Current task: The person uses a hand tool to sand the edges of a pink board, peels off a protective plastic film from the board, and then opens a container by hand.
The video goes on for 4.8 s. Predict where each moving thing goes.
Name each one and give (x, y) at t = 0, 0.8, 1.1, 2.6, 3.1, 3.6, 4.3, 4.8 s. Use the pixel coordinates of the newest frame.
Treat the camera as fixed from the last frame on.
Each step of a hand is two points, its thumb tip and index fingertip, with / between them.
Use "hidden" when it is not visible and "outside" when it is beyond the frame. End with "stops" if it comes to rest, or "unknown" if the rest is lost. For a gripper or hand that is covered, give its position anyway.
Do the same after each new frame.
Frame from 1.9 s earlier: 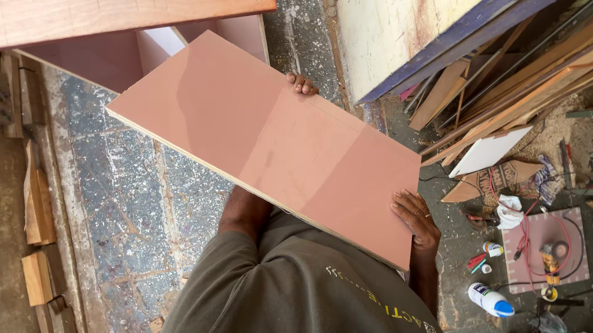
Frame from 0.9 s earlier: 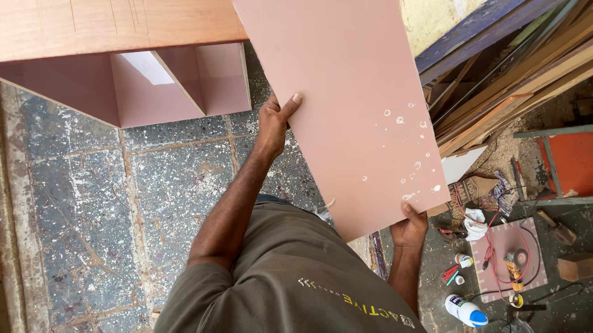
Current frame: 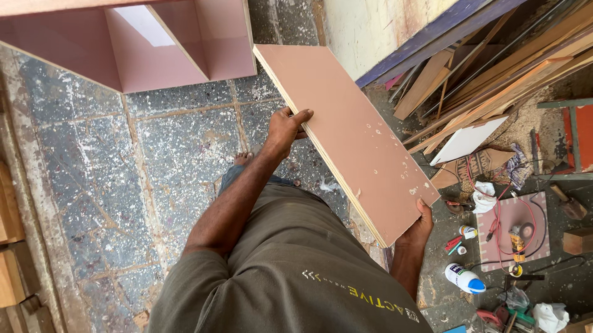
pink laminated board: (345, 139) (321, 148) (266, 127) (233, 125) (261, 132) (270, 85) (204, 98) (208, 105)
left hand: (307, 113)/(305, 113) (283, 141)/(283, 149) (238, 130)/(247, 134) (190, 147)/(201, 130) (197, 159)/(217, 135) (196, 53)/(205, 55) (148, 92)/(157, 86) (159, 101)/(163, 94)
right hand: (421, 201)/(415, 189) (373, 203)/(378, 192) (293, 181)/(301, 176) (278, 205)/(283, 203) (292, 163)/(284, 162) (312, 166)/(307, 161) (324, 101)/(330, 96) (320, 118)/(319, 117)

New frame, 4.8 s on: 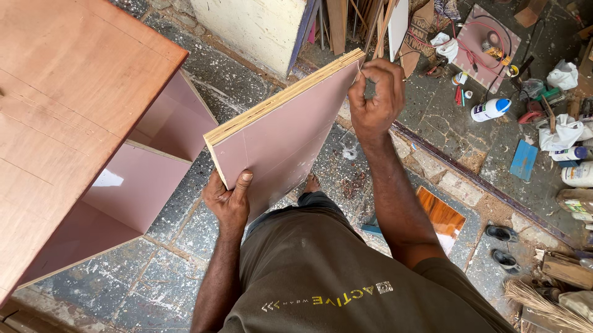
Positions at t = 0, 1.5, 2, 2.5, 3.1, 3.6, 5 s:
pink laminated board: (283, 139) (284, 143) (266, 138) (261, 145) (202, 148) (103, 124) (52, 60)
clear plastic film piece: (359, 69) (320, 108) (284, 136) (284, 116) (190, 177) (46, 68) (28, 37)
left hand: (247, 172)/(239, 169) (246, 169)/(238, 176) (229, 159)/(224, 171) (240, 167)/(231, 178) (174, 184)/(174, 190) (45, 122)/(75, 130) (4, 61)/(32, 79)
right hand: (363, 70)/(365, 69) (325, 103)/(333, 101) (297, 169)/(306, 156) (268, 104)/(276, 105) (218, 180)/(226, 175) (70, 92)/(31, 39) (36, 32)/(38, 34)

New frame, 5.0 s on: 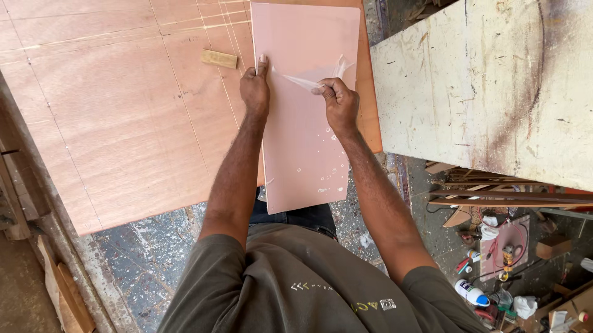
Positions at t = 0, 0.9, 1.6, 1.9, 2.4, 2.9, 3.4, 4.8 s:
pink laminated board: (305, 104) (304, 97) (305, 84) (305, 84) (305, 84) (297, 94) (290, 97) (290, 97)
clear plastic film piece: (310, 79) (308, 85) (307, 78) (294, 70) (295, 76) (330, 115) (420, 88) hidden
left hand: (261, 53)/(264, 78) (247, 17)/(245, 14) (252, 34)/(252, 34) (280, 83)/(276, 84) (293, 101)/(264, 50) (312, 142)/(312, 121) (267, 92)/(254, 84) (283, 117)/(268, 104)
right hand: (321, 83)/(319, 83) (305, 102)/(304, 100) (299, 109)/(296, 90) (295, 95)/(294, 52) (297, 83)/(287, 79) (326, 121)/(319, 117) (426, 95)/(445, 81) (281, 109)/(277, 109)

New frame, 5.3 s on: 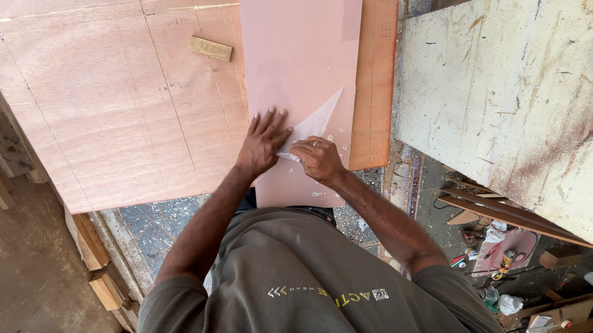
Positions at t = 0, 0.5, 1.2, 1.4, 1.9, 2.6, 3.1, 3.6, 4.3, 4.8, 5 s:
clear plastic film piece: (309, 130) (311, 144) (315, 163) (309, 169) (298, 180) (306, 204) (328, 271) (349, 274) (251, 205) (256, 208) (258, 209)
left hand: (272, 144)/(288, 124) (287, 166)/(297, 148) (292, 176)/(292, 170) (295, 191)/(294, 185) (294, 202)/(291, 176) (268, 204)/(292, 153) (292, 184)/(292, 152) (290, 226)/(289, 193) (261, 230)/(261, 222) (258, 228)/(259, 223) (263, 236)/(265, 230)
right hand: (300, 153)/(292, 150) (329, 114)/(320, 109) (340, 180)/(331, 176) (336, 183)/(332, 165) (314, 184)/(307, 174) (321, 235)/(320, 232) (343, 300)/(342, 292) (343, 292)/(358, 281) (305, 220)/(311, 209) (291, 197)/(289, 189) (283, 222)/(281, 217)

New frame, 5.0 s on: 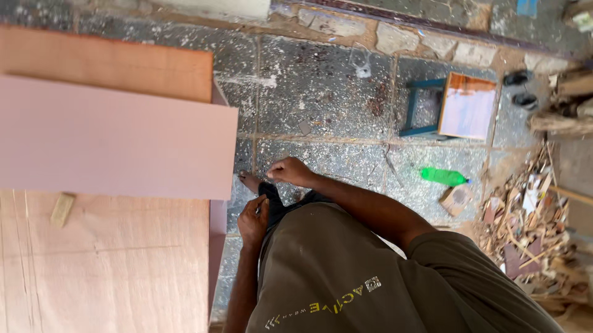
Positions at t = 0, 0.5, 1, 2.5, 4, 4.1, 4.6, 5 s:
clear plastic film piece: (244, 188) (241, 189) (256, 173) hidden hidden hidden (293, 117) (293, 117)
left hand: (266, 199)/(263, 195) (272, 198)/(268, 203) (327, 146)/(317, 154) outside unknown
right hand: (271, 173)/(270, 173) (363, 187)/(360, 185) (400, 137)/(397, 136) outside outside outside outside outside

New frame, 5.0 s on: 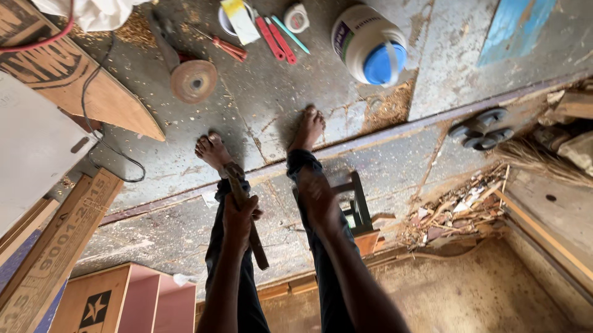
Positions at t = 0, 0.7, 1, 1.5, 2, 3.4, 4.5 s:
claw hammer with wooden handle: (245, 215) (330, 196) (322, 185) (346, 172) (399, 192) (370, 239) (362, 192)
white glue jar with blue lid: (370, 46) (348, 101) (305, 126) (323, 114) (373, 130) (344, 181) (340, 131)
left hand: (257, 198)/(249, 197) (337, 180)/(330, 161) (322, 169)/(318, 159) (345, 169)/(337, 161) (395, 178)/(387, 175) (367, 211)/(365, 205) (371, 170)/(363, 169)
right hand: (317, 179)/(310, 173) (345, 145)/(347, 132) (340, 170)/(327, 134) outside outside (371, 156)/(372, 149) (360, 122)/(364, 118)

